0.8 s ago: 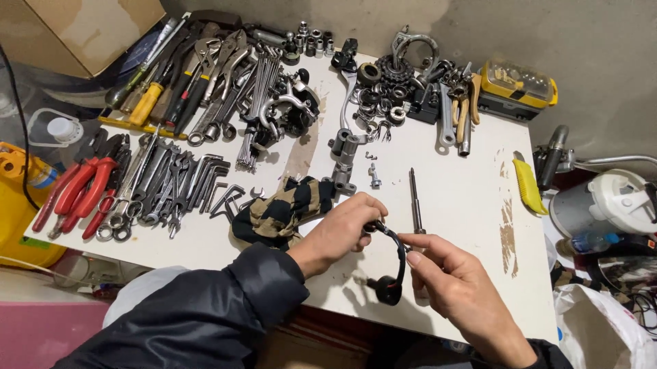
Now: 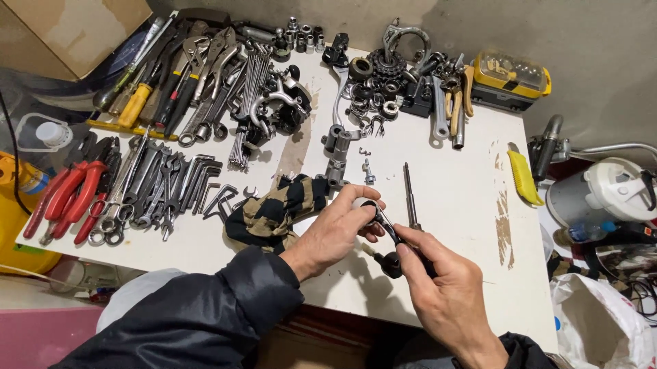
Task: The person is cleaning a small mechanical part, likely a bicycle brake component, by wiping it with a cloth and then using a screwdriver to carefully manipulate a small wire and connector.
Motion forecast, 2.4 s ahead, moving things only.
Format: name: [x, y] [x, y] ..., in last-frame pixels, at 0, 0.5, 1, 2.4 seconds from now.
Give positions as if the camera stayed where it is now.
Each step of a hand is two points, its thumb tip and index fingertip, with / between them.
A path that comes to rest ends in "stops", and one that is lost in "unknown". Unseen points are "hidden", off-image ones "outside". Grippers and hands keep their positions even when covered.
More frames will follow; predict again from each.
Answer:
black curved bicycle part with ring clamp: [390, 234] [387, 227] [388, 226] [405, 223]
small blue-handled screwdriver: [419, 258] [415, 255] [417, 251] [446, 223]
left hand: [372, 207]/[381, 201] [363, 195]/[378, 193] [365, 202]/[379, 196] [379, 228]/[386, 195]
right hand: [402, 252]/[394, 231] [395, 254]/[393, 231] [402, 253]/[402, 229] [434, 226]/[434, 215]

